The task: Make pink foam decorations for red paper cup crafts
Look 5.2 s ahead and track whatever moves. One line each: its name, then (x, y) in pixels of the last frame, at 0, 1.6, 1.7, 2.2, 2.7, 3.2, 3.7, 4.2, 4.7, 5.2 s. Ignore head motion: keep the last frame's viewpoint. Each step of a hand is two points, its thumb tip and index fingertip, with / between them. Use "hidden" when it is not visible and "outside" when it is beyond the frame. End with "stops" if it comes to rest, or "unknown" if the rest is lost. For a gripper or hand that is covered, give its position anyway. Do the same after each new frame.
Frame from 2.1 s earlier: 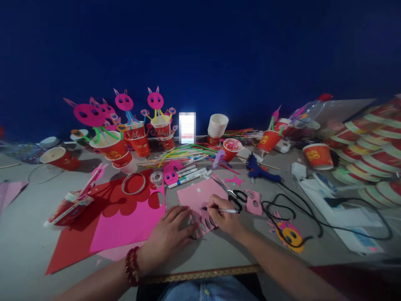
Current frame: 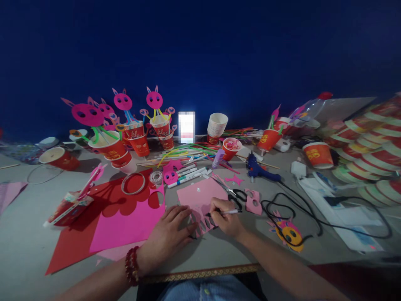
white marker with black tip: (225, 212) (225, 211) (225, 215) (228, 218) (227, 211) hidden hidden hidden (187, 172) (187, 172)
white marker with green end: (193, 173) (193, 173) (193, 173) (193, 173) (193, 173) (193, 173) (193, 173) (197, 175) (233, 239) (236, 211)
left hand: (191, 237)/(198, 225) (189, 226)/(195, 219) (192, 226)/(195, 220) (202, 232)/(203, 231) (209, 227)/(209, 227) (179, 163)/(177, 157) (189, 176)/(188, 167) (188, 184)/(188, 181) (209, 247)/(202, 245) (182, 227)/(187, 226)
right hand: (213, 211)/(216, 218) (212, 212)/(215, 217) (211, 220)/(213, 224) (217, 225)/(219, 233) unknown

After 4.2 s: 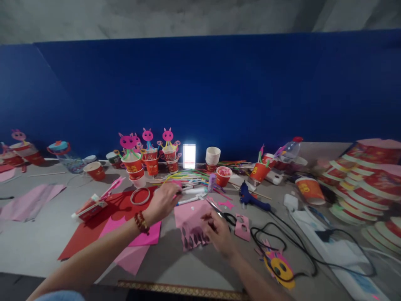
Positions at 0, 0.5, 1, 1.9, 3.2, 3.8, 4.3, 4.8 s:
white marker with green end: (191, 191) (210, 244) (216, 223) (204, 227) stops
left hand: (182, 195)/(183, 194) (189, 243)/(185, 244) (172, 233)/(177, 235) (178, 244)/(189, 235) stops
right hand: (200, 222)/(201, 223) (194, 238)/(193, 246) (209, 219)/(210, 222) (195, 223)/(195, 228) (194, 225)/(195, 229) (195, 227)/(196, 231) (196, 223)/(196, 228) (194, 223)/(195, 228)

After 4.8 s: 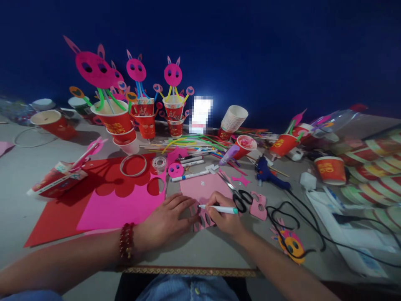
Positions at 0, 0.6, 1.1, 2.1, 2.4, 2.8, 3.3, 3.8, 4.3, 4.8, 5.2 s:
white marker with green end: (219, 208) (220, 209) (221, 211) (220, 210) (220, 210) (221, 210) (220, 211) (227, 207) (224, 208) stops

